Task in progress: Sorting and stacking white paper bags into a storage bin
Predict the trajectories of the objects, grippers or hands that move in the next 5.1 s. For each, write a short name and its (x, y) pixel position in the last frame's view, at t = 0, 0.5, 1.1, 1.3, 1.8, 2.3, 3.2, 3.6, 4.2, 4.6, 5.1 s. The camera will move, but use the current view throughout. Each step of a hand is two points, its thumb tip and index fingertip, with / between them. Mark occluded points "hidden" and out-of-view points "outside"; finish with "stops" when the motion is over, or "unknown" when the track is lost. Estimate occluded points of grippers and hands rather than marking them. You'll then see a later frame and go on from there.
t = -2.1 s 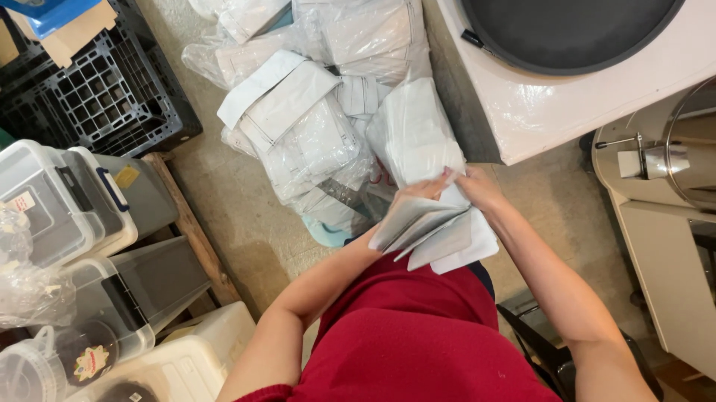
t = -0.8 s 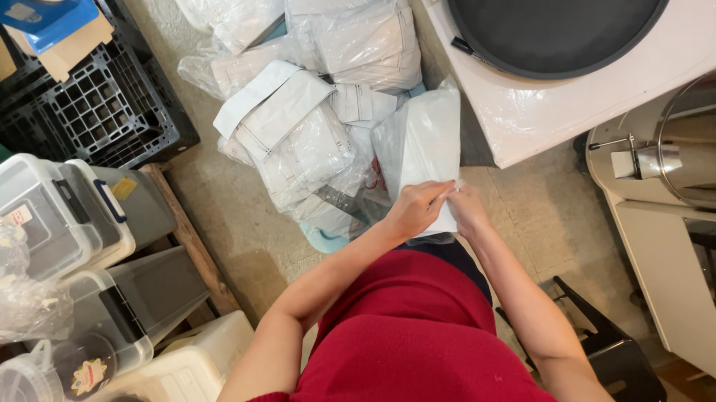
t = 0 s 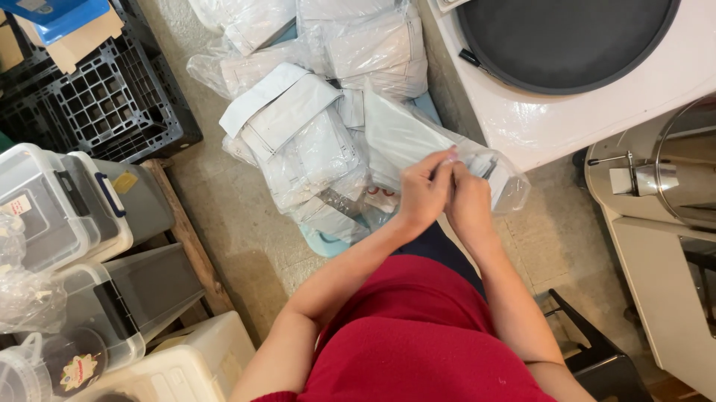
clear plastic packing bag: (436, 156) (454, 160) (394, 152) (386, 156) (399, 148) (394, 147) (401, 144) (407, 145) (409, 154) (406, 159) (427, 167)
stack of white paper bags: hidden hidden hidden outside outside outside outside outside outside (606, 4) (611, 26)
left hand: (446, 157)/(454, 152) (423, 134)/(431, 131) (327, 144)/(334, 137) (329, 150)/(335, 142) (334, 149)/(337, 140) (331, 157)/(333, 146) (337, 149)/(341, 144) (338, 153)/(346, 147) (340, 162)/(347, 156) (335, 163)/(341, 156) (369, 155)/(365, 146)
right hand: (446, 173)/(450, 189) (462, 166)/(487, 129) (382, 202)/(385, 145) (410, 127)/(408, 109) outside outside outside (633, 64)/(627, 47) (590, 57)/(648, 15) (577, 16)/(610, 10) (597, 27)/(619, 31)

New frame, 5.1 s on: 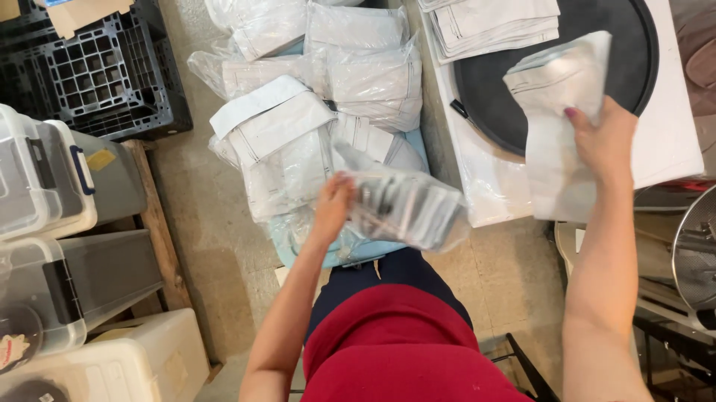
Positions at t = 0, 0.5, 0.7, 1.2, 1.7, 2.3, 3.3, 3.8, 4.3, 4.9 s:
clear plastic packing bag: (401, 203) (343, 202) (282, 187) (278, 147) (276, 130) stops
stack of white paper bags: (565, 125) (514, 217) (465, 232) (310, 240) (294, 215) (287, 221) (280, 221) (275, 222) (274, 199) (278, 165)
left hand: (348, 182)/(346, 171) (305, 136)/(308, 155) (262, 135)/(275, 146) (281, 154)/(290, 156) (290, 150)/(292, 158) (293, 171)/(289, 155) (304, 175)/(313, 171) (308, 164)/(309, 158) (306, 176)/(315, 168) (305, 176)/(312, 174)
right hand: (570, 108)/(589, 116) (550, 195)/(557, 182) (495, 216)/(500, 209) (345, 219)/(345, 213) (314, 199)/(317, 193) (303, 196)/(309, 189) (303, 188)/(310, 194) (301, 194)/(304, 200) (294, 188)/(304, 187) (302, 185)/(307, 172)

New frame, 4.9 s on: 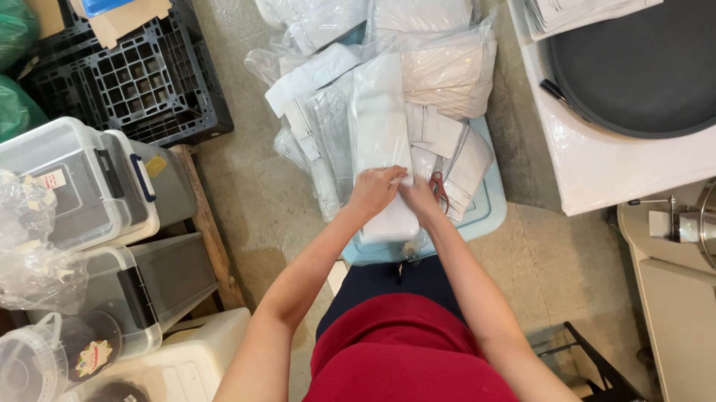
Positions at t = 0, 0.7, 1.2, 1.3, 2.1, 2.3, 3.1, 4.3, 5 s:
clear plastic packing bag: (364, 125) (367, 126) (363, 116) (362, 110) (371, 129) (372, 126) (374, 129) (373, 118) (368, 119)
stack of white paper bags: (385, 168) (382, 141) (375, 115) (373, 109) (390, 117) (392, 116) (395, 125) (393, 119) (390, 110)
left hand: (398, 177)/(405, 174) (400, 171)/(406, 167) (396, 156)/(405, 149) (395, 147)/(404, 139) (403, 173)/(412, 166) (403, 176)/(411, 165) (393, 176)/(392, 176) (381, 178)/(379, 157) (386, 164)/(397, 149)
right hand: (392, 186)/(394, 173) (389, 178)/(390, 178) (387, 161)/(385, 175) (385, 156)/(382, 169) (405, 181)/(402, 186) (409, 180)/(408, 186) (416, 195)/(415, 195) (397, 173)/(419, 140) (382, 148)/(414, 119)

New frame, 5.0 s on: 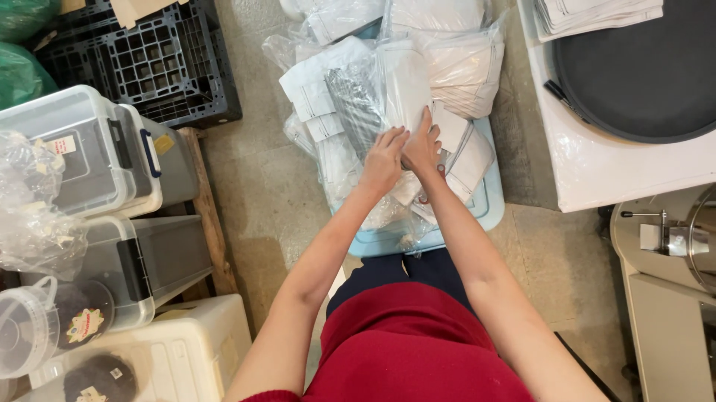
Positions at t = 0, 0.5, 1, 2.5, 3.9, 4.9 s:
stack of white paper bags: (407, 95) (417, 91) (426, 94) (418, 102) stops
stack of long white paper bags: hidden hidden outside (615, 4) (516, 175) (486, 197)
left hand: (400, 146)/(411, 133) (406, 153)/(407, 136) (402, 156)/(403, 144) (466, 114)/(451, 94) (410, 179)/(424, 163) (401, 194)/(400, 169)
right hand: (396, 132)/(429, 107) (405, 137)/(435, 104) (422, 151)/(442, 111) (610, 19)/outside (473, 199)/(504, 179) (588, 208)/(572, 182)

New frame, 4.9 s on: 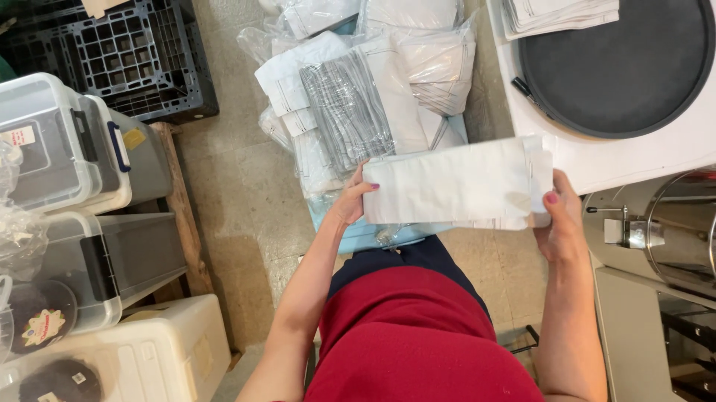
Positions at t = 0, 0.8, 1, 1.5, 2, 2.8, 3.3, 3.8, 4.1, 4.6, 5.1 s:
stack of long white paper bags: (459, 184) (433, 221) (441, 219) (460, 222) (399, 196) (390, 195) (388, 200) (386, 195) (384, 192) (370, 178) (361, 155)
left hand: (378, 185)/(377, 160) (392, 187)/(389, 146) (409, 186)/(408, 144) (380, 175)/(378, 144) (369, 137)/(369, 138) (369, 134)/(372, 127) (369, 156)/(366, 133) (347, 144)/(353, 139) (343, 152)/(347, 149) (340, 154)/(344, 151) (340, 164)/(344, 156)
right hand: (552, 192)/(539, 168) (483, 181)/(443, 196) (426, 201)/(413, 176) (447, 211)/(436, 189) (395, 189)/(388, 171) (383, 185)/(379, 172) (379, 189)/(375, 175) (382, 182)/(377, 171) (382, 178)/(378, 167) (369, 163)/(369, 170) (361, 152)/(365, 158)

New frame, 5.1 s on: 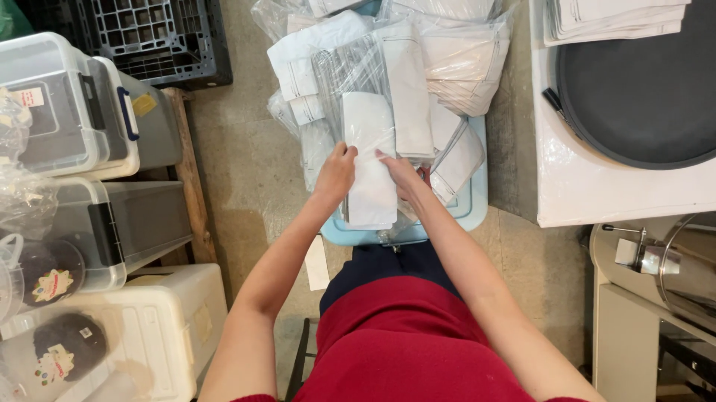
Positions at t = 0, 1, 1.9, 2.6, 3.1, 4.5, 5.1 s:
clear plastic packing bag: (371, 100) (372, 98) (375, 95) (390, 86) (388, 90) (373, 109) (373, 109)
stack of long white paper bags: (370, 160) (373, 143) (364, 101) stops
stack of white paper bags: (613, 20) (613, 20) (613, 20) outside outside (484, 236) (487, 347)
left hand: (348, 164)/(352, 157) (380, 156)/(381, 149) (389, 158)/(387, 158) (388, 151)/(390, 151) (386, 156)/(388, 153) (456, 194)/(434, 157) (457, 225)/(459, 203)
right hand: (370, 155)/(375, 160) (388, 187)/(383, 193) (375, 165)/(370, 168) (595, 54)/outside (618, 4)/outside (457, 162)/(462, 146) (561, 139)/(473, 105)

